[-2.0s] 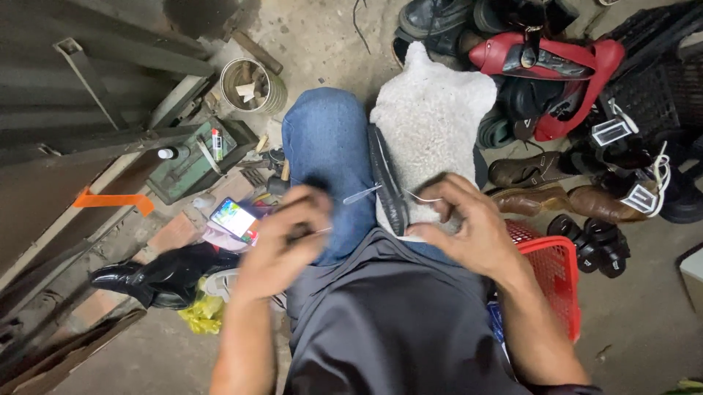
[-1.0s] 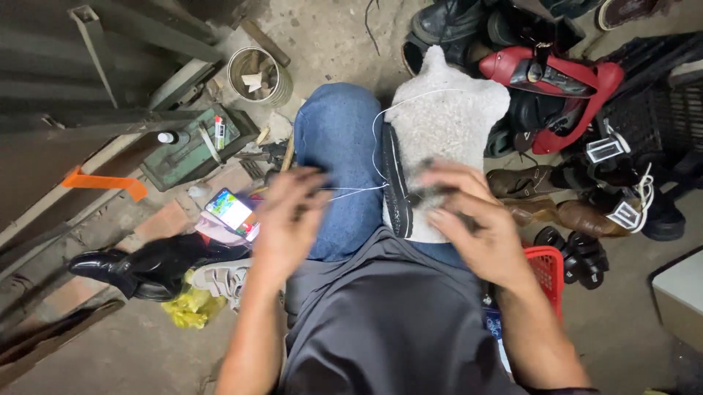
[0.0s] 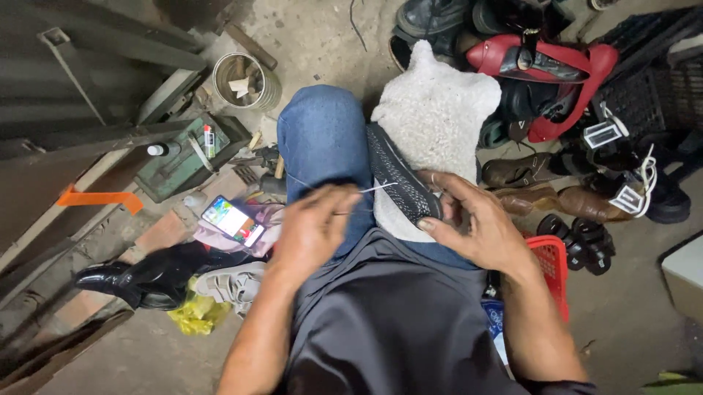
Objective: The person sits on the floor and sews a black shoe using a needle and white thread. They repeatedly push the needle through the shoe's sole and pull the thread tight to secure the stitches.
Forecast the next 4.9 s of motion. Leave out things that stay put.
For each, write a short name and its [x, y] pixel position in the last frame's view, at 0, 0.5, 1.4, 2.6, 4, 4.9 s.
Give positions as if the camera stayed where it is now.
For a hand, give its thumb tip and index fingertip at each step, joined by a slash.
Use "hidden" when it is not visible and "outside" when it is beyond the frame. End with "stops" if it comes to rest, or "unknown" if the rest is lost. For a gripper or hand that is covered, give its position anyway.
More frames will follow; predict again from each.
black stitched shoe sole: [402, 176] [405, 174] [428, 168] [406, 171] [376, 187] [387, 177]
wooden-handled sewing awl: hidden hidden [403, 182] [392, 185] [280, 220] [351, 236]
white thread: [371, 189] [324, 182] [366, 179] [324, 174] [336, 199] [322, 182]
left hand: [354, 202]/[362, 196] [381, 207]/[383, 184] [393, 204]/[405, 182] [374, 203]/[401, 195] [313, 229]/[275, 230] [377, 232]/[378, 238]
right hand: [424, 222]/[426, 179] [425, 221]/[423, 180] [455, 194]/[457, 199] [399, 203]/[422, 200] [415, 198]/[402, 183] [393, 237]/[410, 214]

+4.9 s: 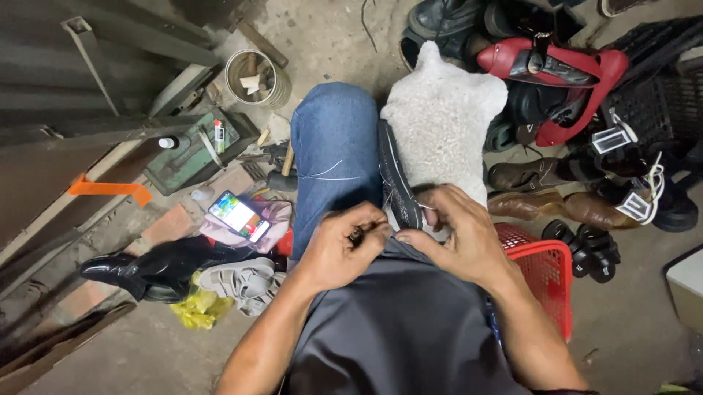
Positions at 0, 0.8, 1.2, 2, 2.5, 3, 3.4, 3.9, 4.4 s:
black stitched shoe sole: [397, 176] [412, 173] [415, 171] [399, 177] [398, 177] [413, 173] [419, 172] [430, 164] [448, 166]
wooden-handled sewing awl: [358, 234] hidden hidden [218, 192] [347, 216] [384, 222] [394, 223] [416, 219] [445, 237]
white thread: [332, 178] [318, 199] [311, 188] [336, 176] [328, 174] [339, 177] [350, 176] [371, 177] [388, 183]
left hand: [384, 230]/[385, 236] [196, 230]/[194, 219] [67, 212]/[51, 201] [232, 165]/[215, 146] [361, 212]/[376, 199] [396, 208]/[405, 196] [405, 209]/[418, 195] [416, 215]/[437, 179] [444, 219]/[463, 180]
right hand: [400, 236]/[419, 213] [422, 220]/[434, 201] [437, 216]/[445, 195] [422, 229]/[432, 200] [485, 166]/[503, 153] [478, 199]/[472, 224] [446, 225]/[453, 210] [493, 269]/[494, 255] outside/[531, 393]

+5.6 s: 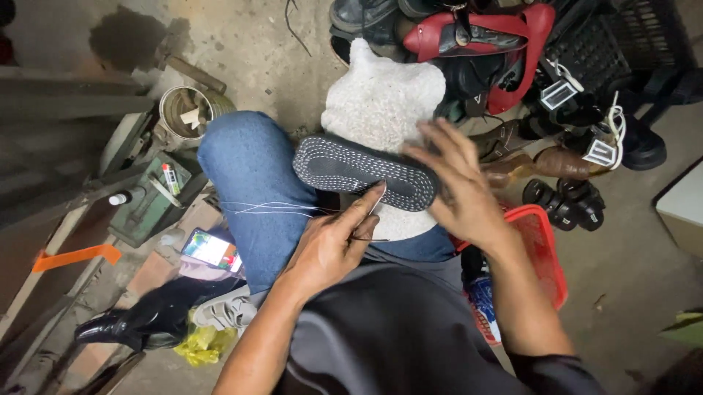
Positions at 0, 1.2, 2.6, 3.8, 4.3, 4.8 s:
black stitched shoe sole: [366, 173] [367, 173] [347, 176] [325, 187] stops
wooden-handled sewing awl: [365, 239] [381, 187] [344, 195] [313, 205] [281, 224] [301, 220]
white thread: [275, 207] [265, 206] [265, 206] [337, 205] [280, 213] [272, 210]
left hand: [370, 227]/[384, 190] [368, 220]/[381, 195] [325, 210]/[349, 203] [321, 215]/[311, 206] [304, 225]/[283, 232] [317, 212]/[312, 204]
right hand: [418, 184]/[411, 151] [410, 191]/[412, 191] [357, 211]/[375, 204] [353, 205]/[335, 183] [368, 222]/[366, 229] [336, 238]/[338, 178]

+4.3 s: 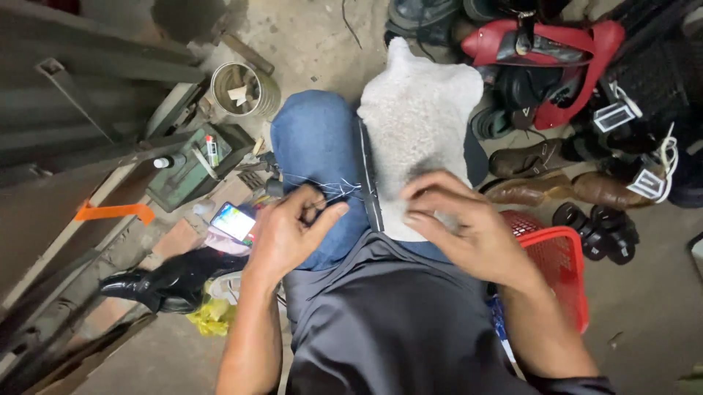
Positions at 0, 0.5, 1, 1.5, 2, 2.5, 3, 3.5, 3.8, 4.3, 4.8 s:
black stitched shoe sole: [369, 176] [369, 172] [386, 164] [373, 172] [373, 172] [373, 172] [373, 172] [373, 172] [373, 172] [388, 167] [403, 161]
wooden-handled sewing awl: [320, 206] [339, 205] [331, 210] [322, 215] [320, 214] [318, 213] [315, 212] [205, 213] [211, 203] [365, 220] [399, 209]
white thread: [338, 189] [326, 186] [328, 186] [363, 192] [293, 200] [334, 183] [345, 183] [303, 178] [318, 177] [311, 187] [318, 188]
left hand: [342, 210]/[320, 214] [356, 199]/[352, 191] [363, 211]/[349, 238] [345, 213]/[343, 215] [18, 289]/[20, 274] [293, 194]/[296, 191] [338, 195]/[336, 179] [195, 186]/[195, 186] [226, 179]/[205, 161] [382, 207]/[387, 196] [408, 195]/[415, 183]
right hand: [412, 214]/[408, 221] [374, 226]/[386, 167] [407, 211]/[435, 217] [468, 166]/[475, 195] [442, 172]/[449, 159] [422, 187]/[435, 203] [434, 193]/[445, 216] [393, 205]/[405, 153] [403, 182]/[396, 153] [449, 198]/[446, 198] [444, 201]/[462, 207]

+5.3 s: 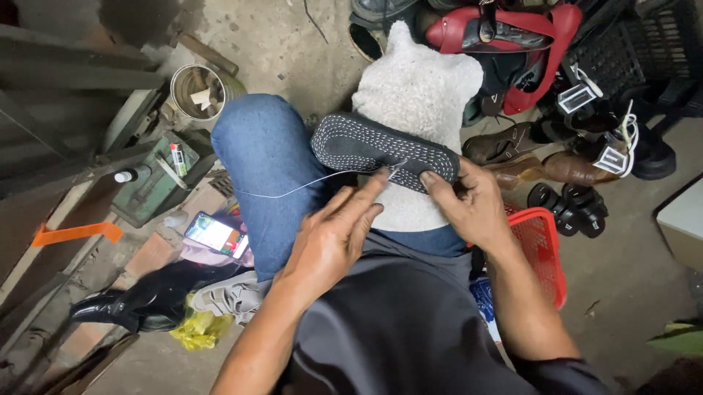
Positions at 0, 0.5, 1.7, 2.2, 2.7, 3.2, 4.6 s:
black stitched shoe sole: [384, 151] [383, 153] [342, 174] [344, 172] [343, 172] [341, 168] [364, 156]
wooden-handled sewing awl: [388, 178] [392, 178] [328, 194] [329, 192] [286, 214] [317, 207] [62, 299]
white thread: [308, 184] [309, 184] [359, 191] [361, 185] [310, 195] [291, 188] [274, 187]
left hand: [377, 206]/[389, 179] [378, 204]/[397, 185] [332, 199]/[334, 195] [339, 203]/[328, 193] [315, 215]/[288, 222] [338, 200]/[339, 195] outside
right hand: [428, 180]/[428, 183] [426, 183]/[428, 186] [375, 198]/[374, 199] [372, 197]/[358, 169] [391, 219]/[378, 220] [350, 221]/[362, 178] [390, 194]/[410, 197]

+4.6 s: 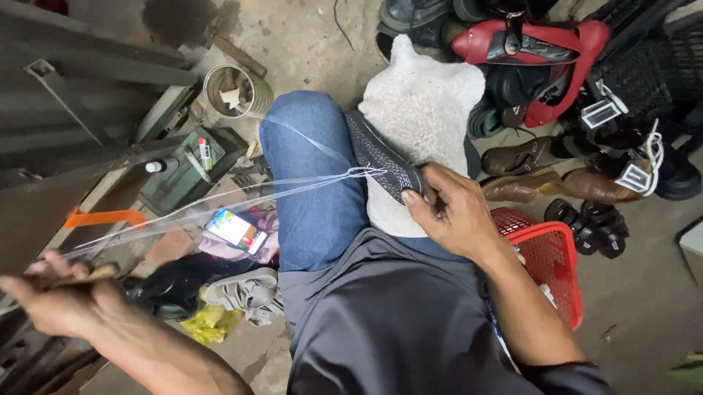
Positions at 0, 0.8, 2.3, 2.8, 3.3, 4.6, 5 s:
black stitched shoe sole: [387, 158] [388, 156] [390, 158] [394, 155] [403, 155] [387, 160] [373, 168]
wooden-handled sewing awl: [86, 276] hidden [389, 226] [392, 215] [404, 185] [376, 184] [356, 187]
white thread: [291, 187] [292, 169] [319, 178] [321, 179] [329, 167] stops
left hand: [1, 286]/[24, 268] [163, 179]/[166, 181] [392, 209]/[400, 204] [402, 203]/[408, 194] [394, 209]/[408, 191] [353, 200]/[380, 189] [341, 194]/[354, 191]
right hand: [410, 197]/[429, 201] [412, 190]/[437, 205] [424, 212]/[431, 183] [433, 195]/[449, 199] [445, 186]/[461, 200] [399, 199]/[411, 191] [405, 181]/[406, 176]

